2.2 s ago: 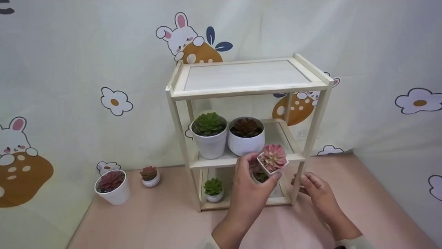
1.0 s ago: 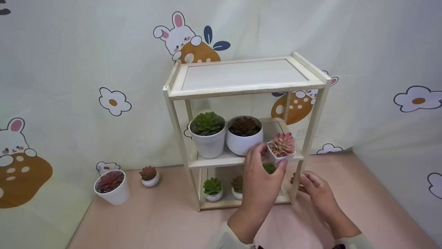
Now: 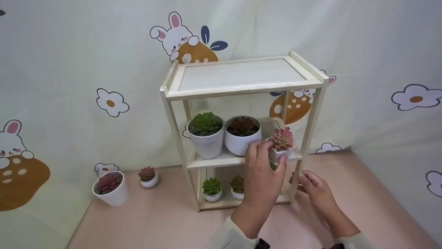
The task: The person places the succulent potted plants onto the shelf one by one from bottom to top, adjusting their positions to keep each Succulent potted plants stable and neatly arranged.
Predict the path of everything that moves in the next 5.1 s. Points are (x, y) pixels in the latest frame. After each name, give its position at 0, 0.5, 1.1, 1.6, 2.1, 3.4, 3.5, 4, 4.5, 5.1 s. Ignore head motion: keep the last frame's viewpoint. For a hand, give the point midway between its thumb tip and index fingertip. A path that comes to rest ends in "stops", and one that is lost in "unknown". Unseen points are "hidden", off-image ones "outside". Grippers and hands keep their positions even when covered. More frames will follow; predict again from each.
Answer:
left hand: (277, 152) (276, 148) (275, 148) (274, 148) (274, 149) (244, 162) (240, 163) (218, 163) (179, 156) (152, 159)

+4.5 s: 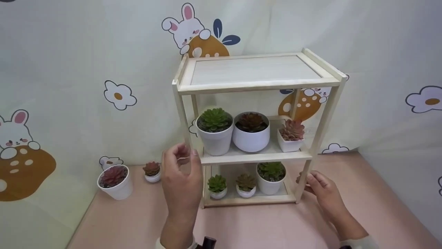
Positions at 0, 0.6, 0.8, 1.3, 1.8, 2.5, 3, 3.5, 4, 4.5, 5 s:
pink-green succulent in ridged round white pot: (153, 172) (153, 171) (153, 171) (153, 171) (152, 171) (151, 171) (153, 171) (152, 171) (151, 169) (151, 165) (153, 162)
left hand: (187, 151) (159, 153) (157, 157) (153, 164) (148, 169) (152, 172) (154, 172) (154, 172) (153, 171) (153, 167) (152, 166)

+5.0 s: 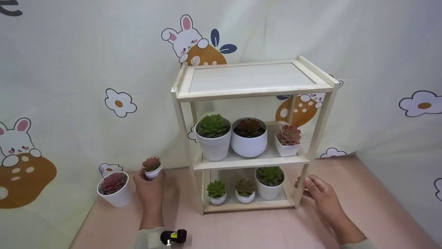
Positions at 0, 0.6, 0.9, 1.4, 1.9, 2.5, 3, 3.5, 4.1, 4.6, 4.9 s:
pink-green succulent in ridged round white pot: (153, 168) (154, 163) (153, 161) (156, 157) (158, 153) (160, 149) (161, 146) (164, 145) (165, 144) (165, 139) (161, 127)
left hand: (151, 172) (152, 165) (152, 164) (154, 161) (155, 157) (158, 153) (158, 151) (159, 150) (162, 150) (161, 145) (157, 134)

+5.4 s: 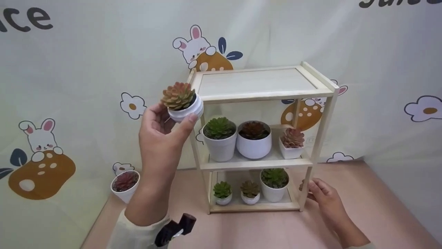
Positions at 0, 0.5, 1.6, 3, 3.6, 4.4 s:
pink-green succulent in ridged round white pot: (182, 103) (206, 83) (222, 74) stops
left hand: (180, 110) (203, 89) (217, 80) (202, 105) (192, 137) (170, 162)

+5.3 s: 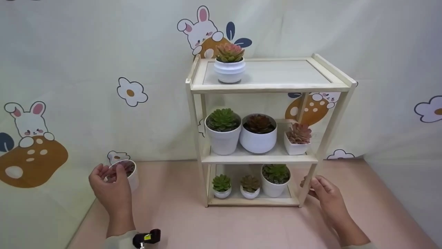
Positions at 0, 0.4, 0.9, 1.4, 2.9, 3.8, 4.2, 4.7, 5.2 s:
red succulent in tapered white pot: (125, 175) (125, 175) (122, 175) (122, 175) (124, 174) (128, 172) (131, 169) (135, 165) (138, 161)
left hand: (108, 167) (108, 173) (115, 176) (117, 178) (122, 177) (125, 174) (127, 172) (132, 166) (134, 165)

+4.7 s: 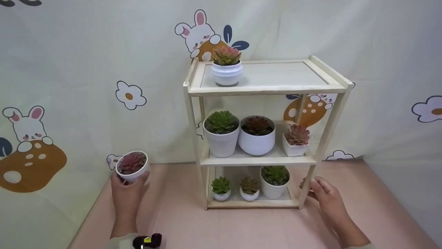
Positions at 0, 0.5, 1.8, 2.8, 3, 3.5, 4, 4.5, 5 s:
red succulent in tapered white pot: (133, 168) (136, 165) (157, 165) (172, 167) (173, 167) (177, 167) (179, 168) (189, 172) (193, 172)
left hand: (132, 170) (133, 168) (154, 167) (168, 167) (169, 167) (173, 169) (176, 171) (185, 173) (189, 175)

